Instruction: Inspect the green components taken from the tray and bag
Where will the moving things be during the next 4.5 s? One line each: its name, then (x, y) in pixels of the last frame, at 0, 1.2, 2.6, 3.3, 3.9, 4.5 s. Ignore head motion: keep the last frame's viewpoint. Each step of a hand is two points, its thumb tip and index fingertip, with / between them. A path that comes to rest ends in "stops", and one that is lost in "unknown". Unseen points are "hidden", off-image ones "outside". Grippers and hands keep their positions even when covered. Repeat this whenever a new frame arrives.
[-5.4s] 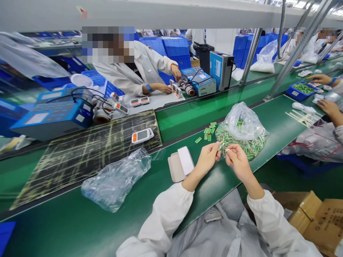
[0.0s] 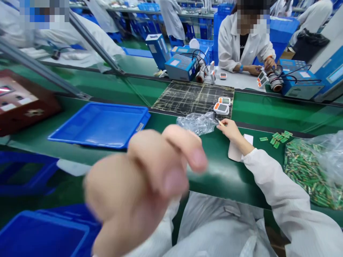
yellow-handled craft knife: (221, 124) (295, 157) (292, 165) outside outside outside
wrapped pair of green batteries: hidden hidden (292, 158) (323, 185) outside outside
left hand: (166, 175)/(154, 185) (268, 145)/(265, 144) (293, 164)/(282, 166) (326, 189)/(304, 192) outside outside
right hand: (217, 127)/(219, 126) (300, 156)/(293, 157) (298, 166)/(287, 171) outside/(337, 189) outside outside

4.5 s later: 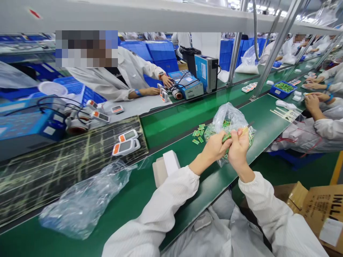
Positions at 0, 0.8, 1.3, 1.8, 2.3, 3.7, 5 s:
yellow-handled craft knife: (241, 132) (247, 122) (244, 101) hidden hidden (205, 126) (185, 150)
left hand: (232, 138)/(226, 143) (237, 121)/(239, 125) (238, 108)/(236, 108) (233, 112)/(236, 111) (233, 113)/(234, 113) (123, 162)/(128, 164) (168, 145)/(174, 159)
right hand: (233, 129)/(238, 136) (240, 119)/(241, 123) (237, 102)/(241, 105) (236, 109)/(237, 111) (239, 113)/(235, 112) (199, 129)/(207, 132) (183, 151)/(190, 158)

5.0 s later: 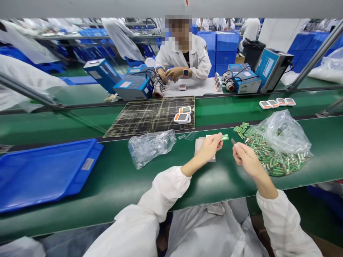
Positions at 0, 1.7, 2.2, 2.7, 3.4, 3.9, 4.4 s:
yellow-handled craft knife: (234, 143) (282, 144) (257, 144) (233, 143) (234, 138) (243, 135) hidden
wrapped pair of green batteries: (225, 137) (262, 154) hidden hidden hidden hidden hidden
left hand: (223, 132)/(220, 146) (257, 147)/(255, 161) (240, 155)/(243, 163) (225, 153)/(225, 146) (173, 138)/(173, 142) (209, 130)/(209, 129) (237, 132)/(237, 131)
right hand: (234, 143)/(235, 152) (271, 146)/(275, 151) (289, 121)/(300, 125) (218, 147)/(231, 150) (226, 138)/(233, 142) (241, 139)/(243, 145) (257, 151)/(254, 155)

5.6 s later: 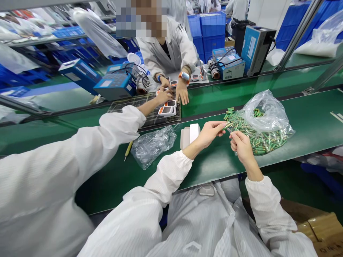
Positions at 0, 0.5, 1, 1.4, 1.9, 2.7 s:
yellow-handled craft knife: (230, 131) (232, 133) (231, 135) (225, 141) (245, 122) (281, 90)
wrapped pair of green batteries: (227, 125) (229, 128) (228, 129) (224, 137) (219, 152) hidden
left hand: (228, 124)/(230, 125) (230, 126)/(231, 126) (229, 132)/(229, 129) (224, 139)/(226, 135) (222, 156)/(215, 163) (216, 155)/(216, 162)
right hand: (232, 132)/(231, 138) (233, 134)/(233, 139) (230, 136)/(230, 142) (225, 140)/(225, 146) (236, 137)/(239, 144) (280, 94)/(287, 95)

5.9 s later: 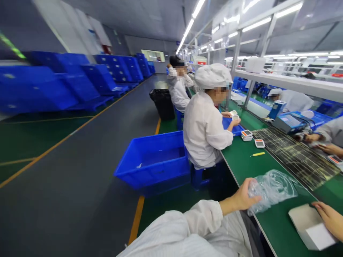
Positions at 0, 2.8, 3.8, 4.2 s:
crumpled clear plastic bag: (271, 190) (279, 193) (287, 194) (289, 198)
left hand: (263, 203)/(256, 182) (263, 198)/(259, 184) (269, 197)/(264, 183) (270, 200)/(265, 184)

